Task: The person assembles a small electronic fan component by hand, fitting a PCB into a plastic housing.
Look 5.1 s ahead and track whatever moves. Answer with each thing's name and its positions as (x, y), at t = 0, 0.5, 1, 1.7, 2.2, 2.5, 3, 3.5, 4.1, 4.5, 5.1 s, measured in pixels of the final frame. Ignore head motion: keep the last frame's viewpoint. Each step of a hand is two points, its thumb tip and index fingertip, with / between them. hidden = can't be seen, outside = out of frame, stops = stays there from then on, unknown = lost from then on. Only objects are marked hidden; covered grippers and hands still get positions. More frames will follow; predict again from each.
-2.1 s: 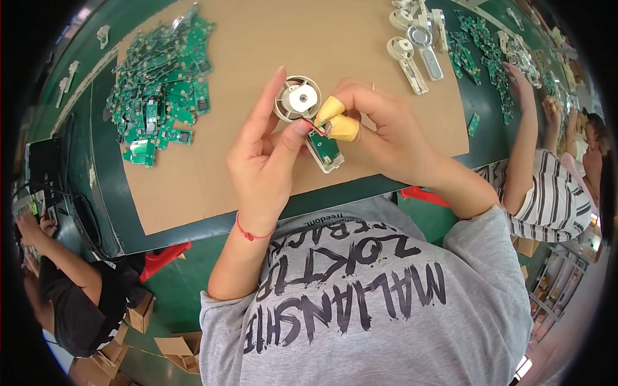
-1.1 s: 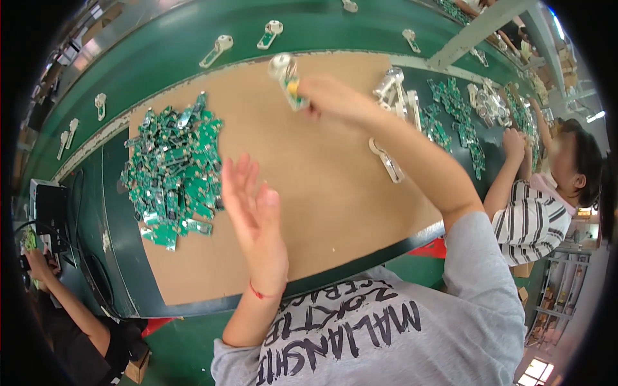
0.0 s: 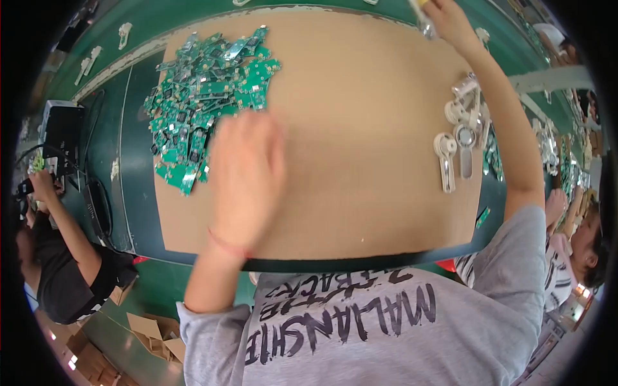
white plastic fan housing: (424, 23) (403, 265) (383, 281) (392, 302) (386, 307) (381, 307) (398, 293) (388, 294) (379, 267) (377, 255) (364, 132)
green circuit board: hidden (326, 200) (343, 194) (370, 231) (376, 243) (370, 240) (373, 231) (371, 278) (377, 252) (369, 245) (357, 144)
left hand: (285, 134)/(282, 114) (308, 183)/(322, 172) (337, 195)/(337, 165) (350, 221)/(365, 215) (347, 227)/(367, 227) (343, 227)/(363, 227) (351, 216)/(341, 183) (356, 209)/(385, 201) (360, 219)/(357, 167) (355, 207)/(350, 161) (342, 170)/(295, 117)
right hand: (427, 7)/(423, 6) (386, 218)/(382, 221) (373, 229)/(367, 228) (379, 233)/(372, 239) (379, 235)/(372, 236) (373, 234)/(365, 236) (379, 218)/(383, 217) (379, 253)/(384, 250) (379, 226)/(373, 219) (369, 223)/(372, 215) (355, 129)/(351, 141)

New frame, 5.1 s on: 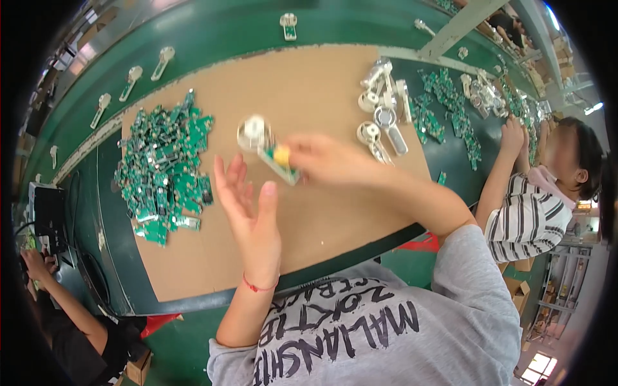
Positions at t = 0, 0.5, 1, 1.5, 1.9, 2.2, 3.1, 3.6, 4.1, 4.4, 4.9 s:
white plastic fan housing: (265, 147) (198, 52) stops
white plastic fan housing: (374, 73) (372, 76) (370, 79) (302, 164) (316, 211) (311, 218) (292, 241) (293, 246) (297, 251) (305, 250) (314, 262)
green circuit board: (278, 162) (203, 53) (203, 53) hidden hidden hidden hidden hidden hidden hidden hidden
green circuit board: hidden hidden hidden hidden hidden (206, 191) (201, 179) (266, 224) (274, 225) (264, 228) (286, 228)
left hand: (272, 187)/(225, 159) (270, 190)/(249, 163) (296, 205)/(294, 180) (290, 204)/(283, 180) (290, 218)/(288, 206) (296, 230)/(290, 226) (204, 184)/(194, 172) (266, 230)/(264, 222) (281, 235)/(273, 226) (272, 233)/(264, 214) (291, 224)/(292, 203)
right hand: (276, 152)/(280, 164) (244, 38)/(246, 38) (371, 53)/(363, 48) (303, 131)/(307, 127) (297, 186)/(308, 199) (296, 186)/(297, 179) (313, 233)/(305, 230) (312, 241)/(309, 238) (317, 241)/(311, 241) (314, 233)/(307, 229) (311, 238)/(313, 238)

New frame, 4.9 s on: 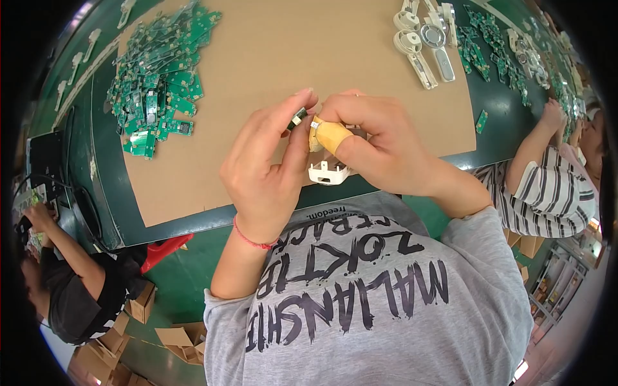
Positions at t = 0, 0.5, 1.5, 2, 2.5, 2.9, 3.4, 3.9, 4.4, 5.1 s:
white plastic fan housing: (330, 170) (329, 170) (319, 154) (317, 147) (319, 172) (314, 113) (303, 104) (295, 92) outside hidden
green circuit board: (296, 119) (306, 119) (293, 110) (293, 118) (304, 157) (344, 139) (323, 133) (310, 103) hidden hidden
left hand: (304, 121)/(307, 88) (298, 124)/(307, 82) (275, 121)/(289, 64) (296, 118)/(206, 57) (323, 133)/(351, 132) (315, 121)/(293, 70) (300, 108)/(274, 61) (288, 98)/(256, 56) (281, 63)/(246, 38) (317, 80)/(298, 37)
right hand: (329, 138)/(331, 140) (324, 136)/(326, 142) (299, 120)/(291, 140) (310, 113)/(307, 97) (335, 145)/(330, 139) (346, 120)/(332, 119) (331, 120)/(326, 108) (311, 114)/(312, 119) outside outside

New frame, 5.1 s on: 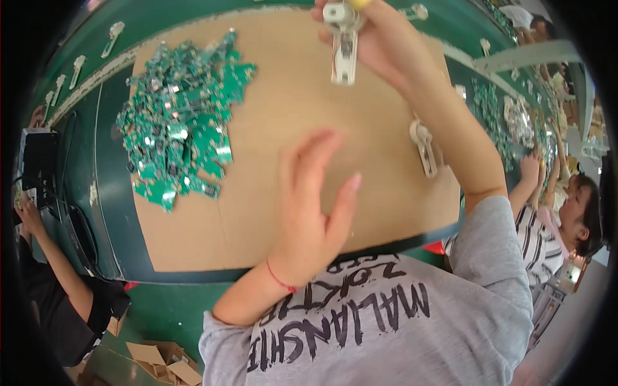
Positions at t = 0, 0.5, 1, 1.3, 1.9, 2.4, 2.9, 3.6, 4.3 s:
white plastic fan housing: (343, 41) (358, 195) (324, 211) (326, 232) (350, 256) (340, 262) (331, 269) (315, 250) (322, 250)
green circuit board: hidden (207, 196) (205, 183) (204, 177) (304, 237) (322, 246) (337, 246) (320, 228) (319, 245)
left hand: (348, 182)/(340, 139) (339, 211)/(337, 207) (239, 183)/(205, 169) (207, 176)/(178, 159) (295, 236)/(271, 188) (317, 236)/(267, 190) (318, 235)/(283, 210) (302, 223)/(283, 197) (301, 228)/(275, 194)
right hand: outside (380, 183)/(366, 164) (344, 203)/(334, 201) (341, 222)/(334, 216) (346, 234)/(335, 237) (347, 242)/(341, 234) (346, 251)/(343, 241) (328, 232)/(326, 231) (325, 236)/(323, 225)

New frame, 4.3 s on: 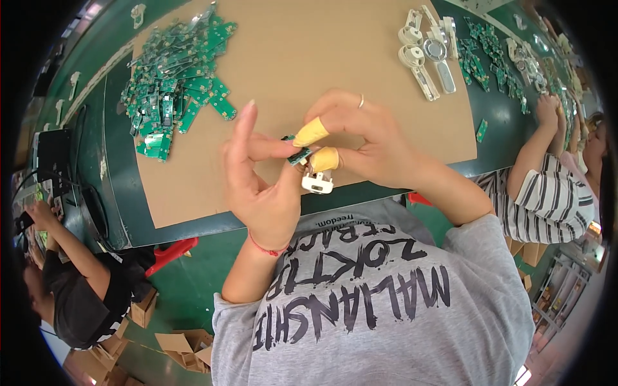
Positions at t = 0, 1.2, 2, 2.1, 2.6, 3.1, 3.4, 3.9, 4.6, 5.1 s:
white plastic fan housing: (318, 180) (337, 198) (316, 125) (316, 120) (318, 112) (283, 53) outside hidden hidden hidden
white plastic fan housing: (418, 69) (418, 69) (418, 69) (418, 69) (418, 69) (418, 69) (418, 69) (411, 62) (340, 132) (331, 147)
green circuit board: (298, 153) (327, 162) (337, 148) (335, 144) (330, 130) (297, 63) hidden hidden hidden hidden
left hand: (290, 153)/(247, 103) (313, 129)/(359, 168) (317, 125)/(290, 82) (316, 121)/(289, 79) (311, 117)/(291, 82) (294, 74)/(217, 51) (276, 83)/(251, 60) (308, 95)/(300, 60) (323, 155)/(320, 140) (327, 157)/(323, 136)
right hand: (314, 156)/(306, 139) (348, 172)/(353, 168) (339, 130)/(332, 129) (337, 130)/(333, 127) (337, 125)/(343, 98) (303, 53)/(301, 77) outside (407, 72)/(407, 52) (348, 96)/(364, 100) (347, 151)/(335, 137)

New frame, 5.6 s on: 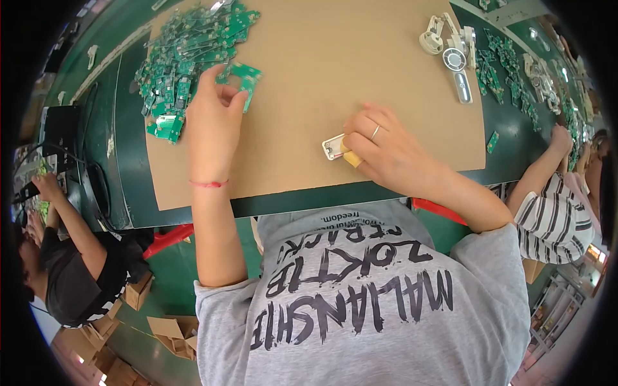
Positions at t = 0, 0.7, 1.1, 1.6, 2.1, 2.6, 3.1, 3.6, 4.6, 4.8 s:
white plastic fan housing: (336, 147) (363, 172) (360, 172) (350, 174) (349, 184) (337, 170) (346, 174) (344, 166) (339, 133) (338, 118)
green circuit board: (224, 76) (312, 127) (312, 123) (329, 123) (333, 129) (322, 123) (323, 124) (326, 126) (380, 114) (373, 155)
left hand: (238, 92)/(223, 75) (319, 134)/(315, 111) (322, 128)/(309, 98) (322, 132)/(340, 95) (322, 136)/(339, 90) (309, 139)/(323, 96) (311, 133)/(325, 92) (308, 140)/(320, 92) (320, 122)/(322, 91) (329, 125)/(318, 78)
right hand: (355, 157)/(354, 146) (358, 141)/(350, 132) (352, 141)/(347, 134) (347, 142)/(345, 132) (346, 147)/(348, 139) (332, 140)/(338, 134) (337, 142)/(336, 139) (340, 137)/(337, 131) (387, 109)/(388, 99) (374, 149)/(362, 148)

